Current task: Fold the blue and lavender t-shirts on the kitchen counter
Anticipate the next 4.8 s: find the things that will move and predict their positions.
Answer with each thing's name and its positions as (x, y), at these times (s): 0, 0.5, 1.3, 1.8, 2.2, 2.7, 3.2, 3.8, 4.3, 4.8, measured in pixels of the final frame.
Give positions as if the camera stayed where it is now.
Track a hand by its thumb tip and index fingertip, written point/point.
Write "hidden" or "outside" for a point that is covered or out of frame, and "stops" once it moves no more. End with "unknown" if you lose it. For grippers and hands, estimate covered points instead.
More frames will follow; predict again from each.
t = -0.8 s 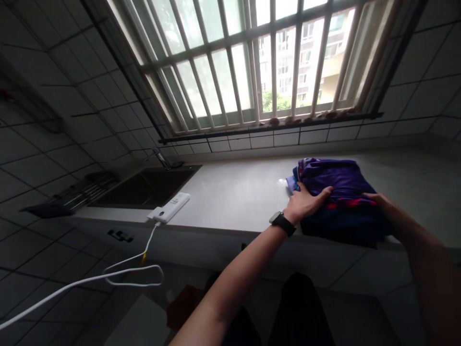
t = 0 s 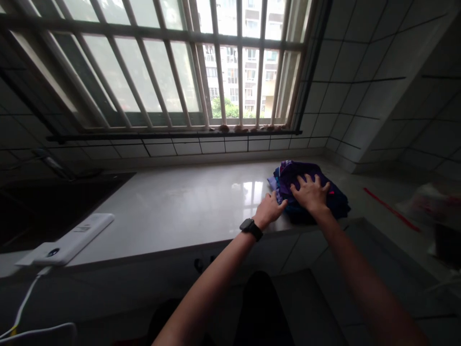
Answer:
stack of folded t-shirts: (310, 196) (302, 205) stops
left hand: (286, 201)/(278, 195) (229, 225)/(232, 225) (233, 229)/(235, 229) (233, 228)/(234, 228) (233, 228)/(233, 227) stops
right hand: (291, 184)/(293, 178) (295, 183)/(299, 177) (302, 178)/(305, 175) (303, 179)/(305, 175) (303, 179)/(305, 175) (305, 178)/(305, 175) stops

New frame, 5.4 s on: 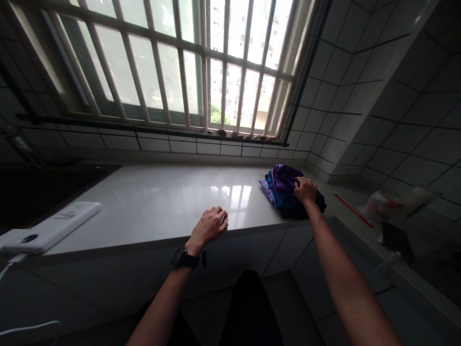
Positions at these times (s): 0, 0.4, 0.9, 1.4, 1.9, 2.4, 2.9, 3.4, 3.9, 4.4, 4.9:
purple t-shirt: (288, 179) (290, 173) (265, 147) (214, 197) (218, 197) (219, 198) (218, 197) (213, 194) (240, 167) (286, 177) (295, 174)
right hand: (295, 182)/(292, 178) (296, 161)/(294, 160) (269, 110)/(271, 118) (242, 190)/(238, 183) (236, 206)/(236, 200) (236, 206)/(236, 201) (236, 205)/(235, 199) (214, 203)/(222, 190) (252, 160)/(255, 155) (288, 183)/(294, 181) (284, 194)/(288, 180)

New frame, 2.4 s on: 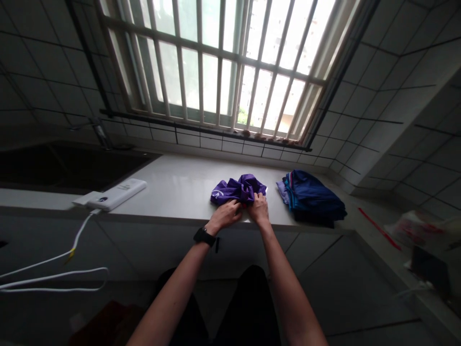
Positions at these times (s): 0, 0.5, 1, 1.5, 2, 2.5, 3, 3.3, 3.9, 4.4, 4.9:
purple t-shirt: (238, 190) (238, 189) (232, 186) (260, 164) (303, 180) (313, 178) stops
right hand: (251, 202)/(251, 197) (251, 200)/(250, 195) (231, 196)/(240, 186) (272, 160)/(275, 155) (305, 187)/(312, 186) (299, 197)/(305, 184) (326, 193)/(328, 187) (312, 194)/(319, 184) (307, 190)/(318, 184) (311, 192)/(315, 184) (320, 190)/(326, 183)

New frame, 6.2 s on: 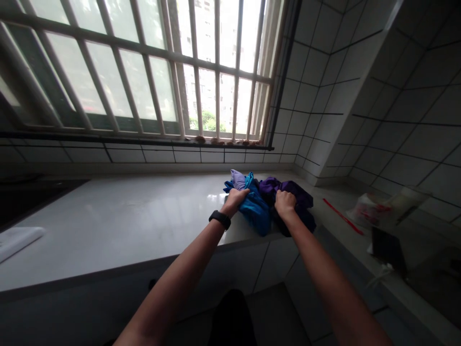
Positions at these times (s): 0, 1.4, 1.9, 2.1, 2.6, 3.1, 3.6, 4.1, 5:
bright blue t-shirt: hidden (299, 199) (312, 204) (311, 198) (310, 183) (276, 184) (259, 141) (216, 140) (201, 209)
right hand: (280, 196)/(278, 195) (259, 214)/(261, 201) (285, 202)/(282, 199) unknown

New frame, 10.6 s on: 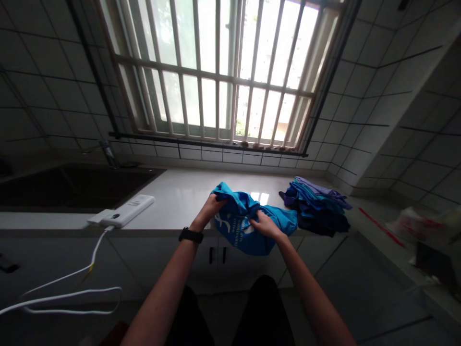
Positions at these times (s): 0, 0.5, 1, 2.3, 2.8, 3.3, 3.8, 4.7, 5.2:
bright blue t-shirt: (249, 220) (247, 220) (241, 231) (233, 215) (236, 222) (246, 213) (240, 223) stops
left hand: (233, 200)/(229, 199) (230, 218)/(227, 204) (223, 205)/(224, 205) (227, 209)/(227, 205) (228, 211)/(226, 212) (226, 209)/(229, 218) (235, 218)/(232, 214) (231, 217)/(231, 215) (231, 219)/(229, 218)
right hand: (251, 216)/(250, 211) (248, 220)/(254, 210) (251, 210)/(261, 210) (249, 191)/(247, 188) (256, 197)/(256, 198) (248, 182)/(246, 182) (232, 232)/(238, 216) (251, 229)/(243, 220) (252, 231)/(242, 220)

